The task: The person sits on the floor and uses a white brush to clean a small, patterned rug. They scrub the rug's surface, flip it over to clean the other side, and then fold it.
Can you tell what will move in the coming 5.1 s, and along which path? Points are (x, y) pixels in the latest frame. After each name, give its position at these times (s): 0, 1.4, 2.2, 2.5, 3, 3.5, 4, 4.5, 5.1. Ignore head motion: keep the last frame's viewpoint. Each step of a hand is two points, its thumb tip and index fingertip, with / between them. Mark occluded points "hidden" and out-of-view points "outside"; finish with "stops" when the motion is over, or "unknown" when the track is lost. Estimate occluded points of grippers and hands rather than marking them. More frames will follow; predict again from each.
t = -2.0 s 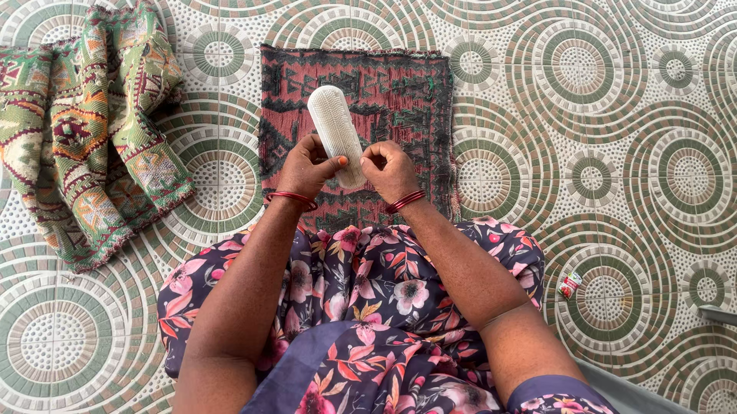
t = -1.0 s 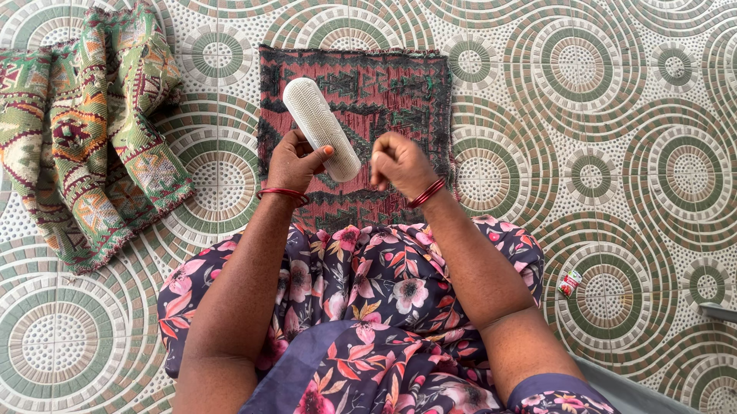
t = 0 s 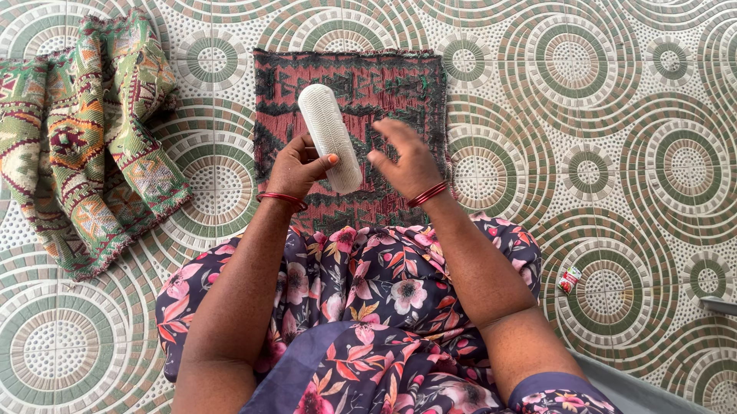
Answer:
white scrub brush: (330, 138) (345, 147) (346, 148) (346, 148) (342, 151) (340, 156) (345, 157) stops
left hand: (335, 156)/(327, 143) (327, 150)/(325, 150) (305, 138)/(306, 144) (276, 125)/(285, 134) (322, 141)/(301, 118) (323, 142)/(311, 123) (326, 144)/(322, 133) (330, 149)/(326, 135) (331, 149)/(326, 135)
right hand: (370, 153)/(377, 124) (355, 167)/(356, 145) (356, 167)/(356, 147) (355, 167)/(356, 147) (352, 169)/(353, 149) (353, 168)/(352, 147) (365, 152)/(365, 136) (365, 155)/(361, 145) (368, 156)/(367, 149)

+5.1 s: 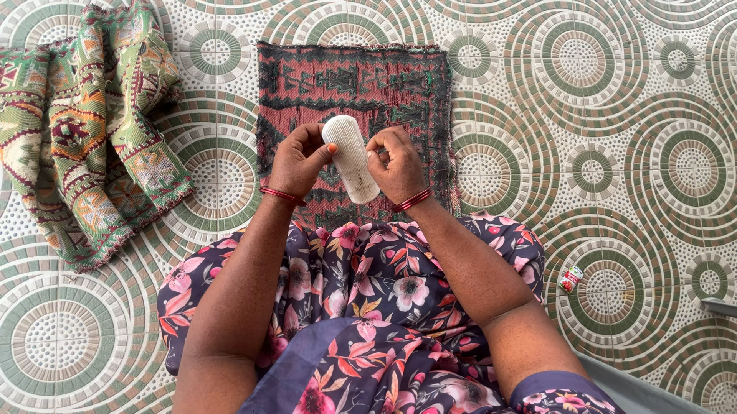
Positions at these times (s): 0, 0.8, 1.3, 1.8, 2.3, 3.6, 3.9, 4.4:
white scrub brush: (350, 159) (347, 154) (347, 154) (356, 146) (361, 143) (358, 144) (357, 140) (355, 137)
left hand: (335, 145)/(330, 131) (330, 140)/(325, 131) (327, 139)/(323, 130) (340, 150)/(333, 134) (352, 160)/(345, 143) (330, 145)/(323, 131) (328, 143)/(321, 130) (320, 139)/(315, 116)
right hand: (372, 153)/(372, 146) (403, 144)/(397, 141) (511, 100)/(518, 84) (357, 162)/(358, 154) (362, 157)/(368, 150) (457, 105)/(460, 89) (417, 124)/(427, 96) (384, 145)/(389, 144)

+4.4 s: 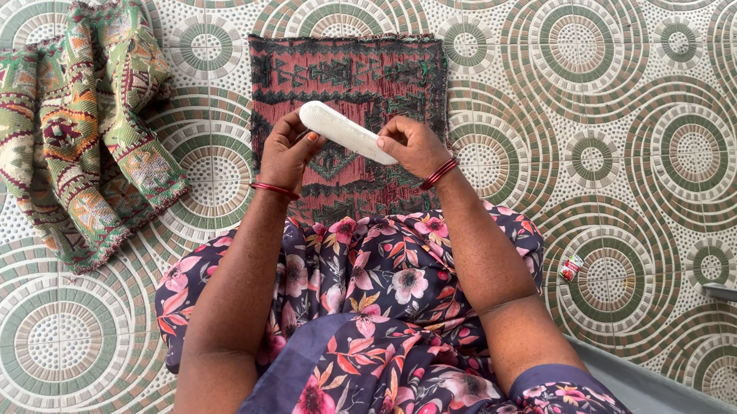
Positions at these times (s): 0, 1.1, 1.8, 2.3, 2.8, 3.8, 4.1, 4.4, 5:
white scrub brush: (349, 133) (339, 163) (374, 135) (332, 151) (363, 115) (407, 117) (374, 104) (376, 118) (334, 133)
left hand: (314, 135)/(308, 113) (335, 199)/(300, 144) (329, 202)/(303, 144) (327, 202)/(305, 150) (313, 195)/(314, 162) (324, 205)/(316, 160) stops
right hand: (379, 141)/(384, 140) (356, 181)/(344, 164) (381, 157)/(393, 145) (352, 174)/(346, 153) (370, 142)/(375, 131) (409, 124)/(419, 122) (373, 128)/(375, 115) (382, 138)/(391, 137) (351, 156)/(344, 142)

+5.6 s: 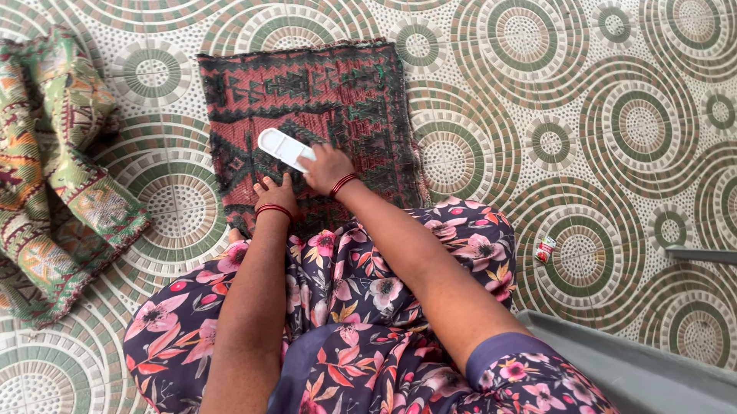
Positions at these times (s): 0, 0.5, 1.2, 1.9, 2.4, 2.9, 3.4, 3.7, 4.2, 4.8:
white scrub brush: (289, 152) (360, 96) (352, 104) (367, 107) (423, 122) (314, 139) (297, 144) (383, 118) (298, 148) (302, 146)
right hand: (308, 170)/(305, 153) (357, 123)/(367, 118) (348, 122)/(354, 119) (364, 135)/(377, 128) (410, 125)/(428, 128) (326, 163)/(323, 147) (319, 168)/(313, 151) (379, 143)/(396, 126) (318, 172)/(316, 152) (316, 173)/(316, 150)

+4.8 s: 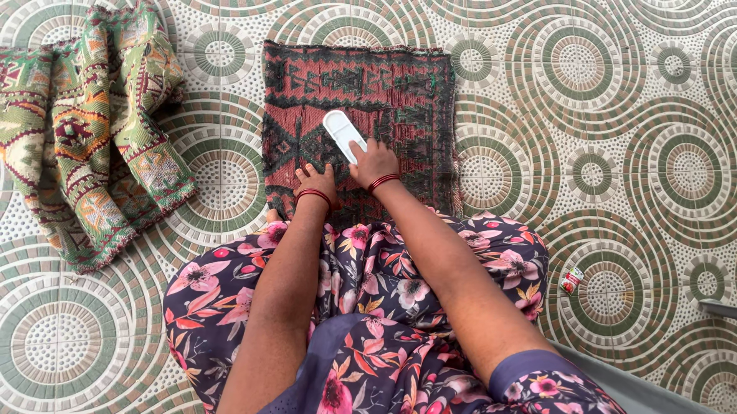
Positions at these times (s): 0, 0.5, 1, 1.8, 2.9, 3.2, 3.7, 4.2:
white scrub brush: (347, 138) (398, 110) (467, 126) (447, 110) (377, 118) (454, 101) (433, 113) (335, 139)
right hand: (356, 167)/(359, 144) (394, 139)/(403, 123) (462, 129)/(470, 144) (435, 130)/(446, 122) (379, 134)/(391, 137) (440, 118)/(460, 114) (431, 124)/(445, 132) (351, 164)/(346, 154)

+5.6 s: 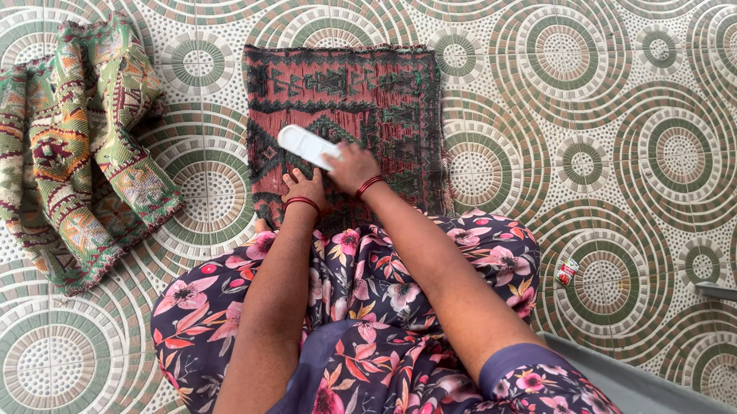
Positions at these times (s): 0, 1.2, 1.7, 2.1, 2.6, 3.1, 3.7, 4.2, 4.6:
white scrub brush: (310, 147) (375, 102) (454, 112) (308, 144) (350, 103) (452, 111) (433, 108) (337, 129) (428, 98)
right hand: (331, 159)/(339, 149) (375, 134)/(382, 129) (440, 123)/(451, 123) (327, 159)/(334, 147) (357, 134)/(365, 126) (439, 120)/(447, 125) (432, 123)/(439, 134) (350, 158)/(354, 140) (411, 122)/(426, 118)

